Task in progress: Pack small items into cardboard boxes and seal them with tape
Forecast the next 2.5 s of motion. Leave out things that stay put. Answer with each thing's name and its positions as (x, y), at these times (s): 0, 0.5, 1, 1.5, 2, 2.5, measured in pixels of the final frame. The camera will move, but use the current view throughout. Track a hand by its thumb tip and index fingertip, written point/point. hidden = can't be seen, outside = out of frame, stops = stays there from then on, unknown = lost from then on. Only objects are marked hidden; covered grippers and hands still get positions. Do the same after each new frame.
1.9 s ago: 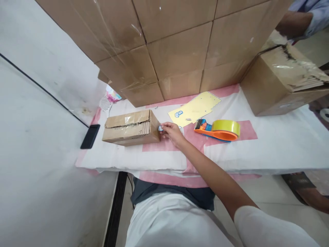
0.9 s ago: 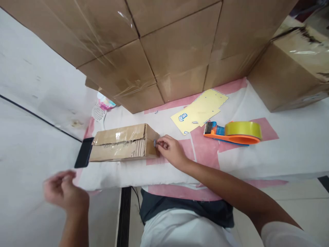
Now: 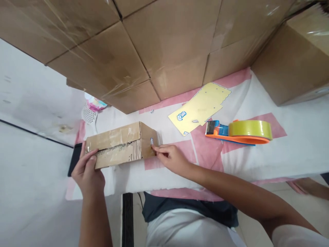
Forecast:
taped cardboard box with torn corrugated top: (121, 145) (121, 145) (120, 150) (130, 164) outside outside
left hand: (98, 156)/(98, 151) (98, 156)/(97, 151) (98, 157)/(94, 151) (92, 161)/(97, 147) (186, 146)/(194, 135) (184, 145)/(192, 135)
right hand: (158, 152)/(148, 149) (156, 152)/(151, 139) (151, 169)/(154, 130) (172, 183)/(179, 133) outside outside

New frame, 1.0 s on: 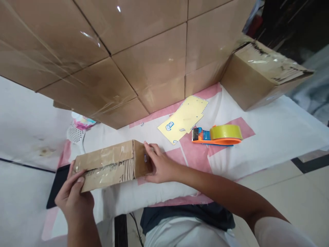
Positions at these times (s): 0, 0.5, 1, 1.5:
taped cardboard box with torn corrugated top: (111, 165) (121, 178) outside (289, 108)
left hand: (86, 177)/(82, 171) (80, 182)/(85, 166) (176, 154)/(182, 143) (175, 153)/(181, 142)
right hand: (144, 182)/(144, 142) (165, 192)/(167, 143) (314, 170)/outside (281, 131)/outside

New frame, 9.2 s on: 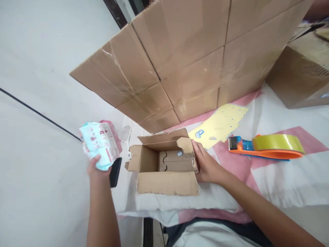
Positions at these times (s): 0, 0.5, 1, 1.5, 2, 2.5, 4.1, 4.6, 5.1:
long cardboard box with glossy flaps: (163, 163) (165, 167) (166, 178) (165, 178) (163, 179) (161, 178) (160, 176) (161, 176) (157, 181)
pink and blue wet wipes pack: hidden (155, 151) (170, 168) (174, 168) (165, 169) (161, 170) (165, 168) stops
right hand: (189, 176)/(191, 140) (187, 177)/(191, 141) (188, 185)/(189, 146) (188, 183)/(190, 145) (185, 188)/(188, 148) (184, 185)/(185, 147) (184, 184)/(187, 147) (184, 170)/(179, 160) (182, 161)/(172, 161)

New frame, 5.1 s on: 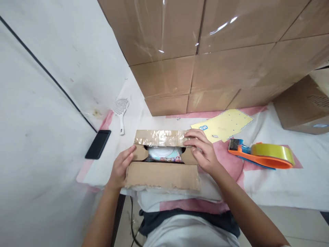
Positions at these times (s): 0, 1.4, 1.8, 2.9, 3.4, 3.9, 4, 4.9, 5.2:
long cardboard box with glossy flaps: (162, 161) (160, 149) stops
orange and blue tape dispenser with yellow roll: (263, 154) (254, 151) (245, 160) (252, 144) (261, 149) (286, 152) (292, 153) (268, 146) (268, 146)
strip of clear tape: hidden hidden hidden (230, 172) (240, 180) (226, 183) (221, 185) (221, 182) (212, 185)
right hand: (193, 147)/(184, 145) (268, 147)/(258, 142) (288, 168)/(246, 160) (271, 128)/(257, 128) (293, 123)/(278, 136) unknown

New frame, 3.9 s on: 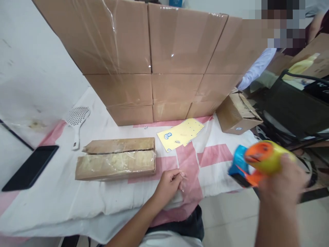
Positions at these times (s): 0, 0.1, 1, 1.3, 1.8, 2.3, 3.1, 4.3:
long cardboard box with glossy flaps: (116, 159) (116, 159) (116, 159) (116, 159) (116, 159) (116, 159) (116, 159) (126, 157)
orange and blue tape dispenser with yellow roll: (220, 148) (223, 148) (208, 144) stops
strip of clear tape: (182, 181) (179, 184) (175, 181) (167, 185) (143, 186) (127, 167) (116, 156) (125, 152)
left hand: (184, 172)/(184, 182) (182, 171)/(183, 179) (173, 180)/(176, 189) (166, 190)/(170, 181) (146, 188)/(144, 197) (128, 184)/(127, 171) (113, 170)/(107, 167) (115, 174)/(109, 166)

